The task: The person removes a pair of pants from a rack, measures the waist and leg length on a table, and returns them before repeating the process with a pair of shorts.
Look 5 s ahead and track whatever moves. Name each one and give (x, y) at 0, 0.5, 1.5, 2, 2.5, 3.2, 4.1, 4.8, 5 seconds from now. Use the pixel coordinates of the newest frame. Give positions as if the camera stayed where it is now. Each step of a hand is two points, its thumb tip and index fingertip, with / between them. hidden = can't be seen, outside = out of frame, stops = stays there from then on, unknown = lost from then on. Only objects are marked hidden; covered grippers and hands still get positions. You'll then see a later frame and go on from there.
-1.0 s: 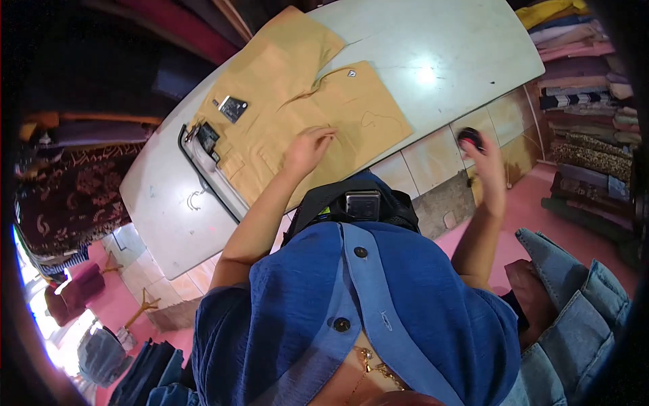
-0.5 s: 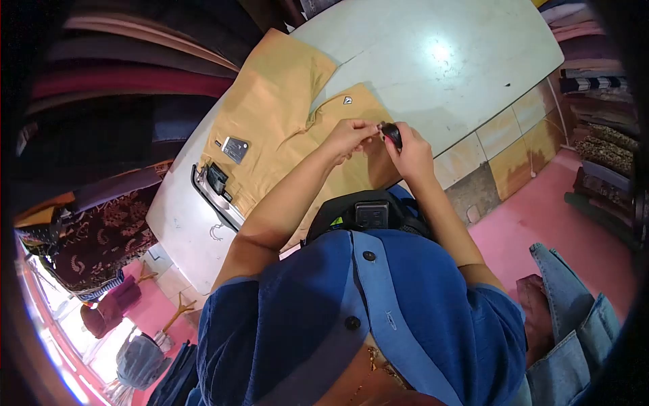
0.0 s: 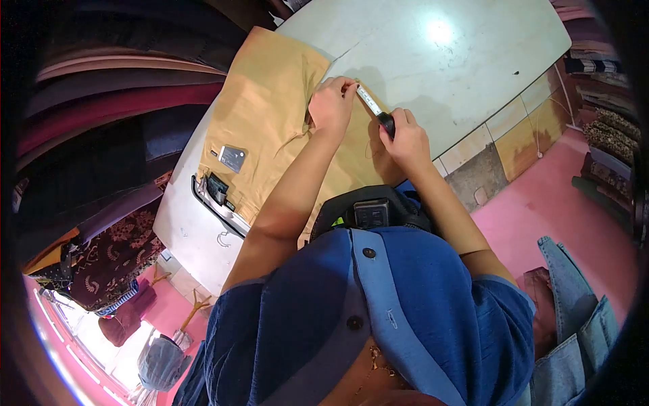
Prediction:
black tape measure with strap: (386, 124) (382, 122) (373, 123) (372, 122) (370, 122) (366, 117) (367, 116) (421, 170) (422, 169)
left hand: (354, 87)/(351, 86) (350, 87)/(346, 86) (347, 89)/(344, 84) (359, 103)/(353, 93) (356, 103)/(347, 92) (348, 97)/(341, 89) (344, 89)/(340, 88) stops
right hand: (383, 125)/(394, 120) (378, 125)/(389, 117) (371, 126)/(381, 118) (371, 127)/(381, 117) (370, 127)/(382, 118) (369, 124)/(379, 115) (369, 122)/(381, 114) (418, 176)/(429, 168) (420, 177)/(430, 170)

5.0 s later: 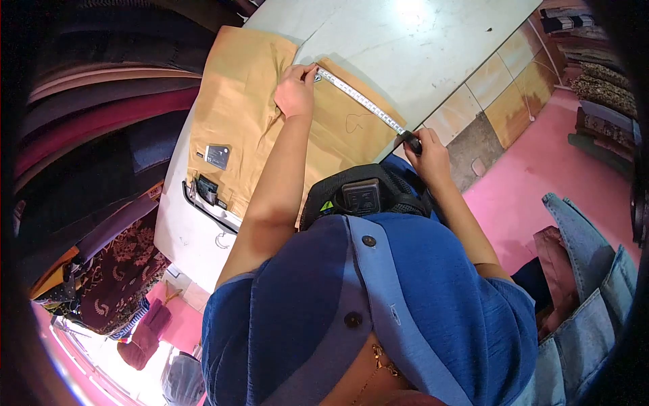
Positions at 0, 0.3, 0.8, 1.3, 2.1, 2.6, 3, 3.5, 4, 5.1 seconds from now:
tan shorts on black clip hanger: (267, 135) (267, 135) (267, 135) (267, 135) (263, 148) (196, 282) (183, 270) (222, 137) (141, 87) hidden
black tape measure with strap: (411, 141) (411, 141) (410, 138) (537, 20) hidden outside (443, 3) stops
left hand: (314, 70)/(311, 69) (315, 70)/(312, 69) (314, 72)/(311, 67) (227, 203)/(204, 208) (236, 239)/(238, 236) (174, 317)/(171, 311) (125, 335)/(112, 323) unknown
right hand: (407, 145)/(416, 136) (407, 144)/(416, 135) (407, 143)/(416, 133) (530, 21)/(539, 18) unknown

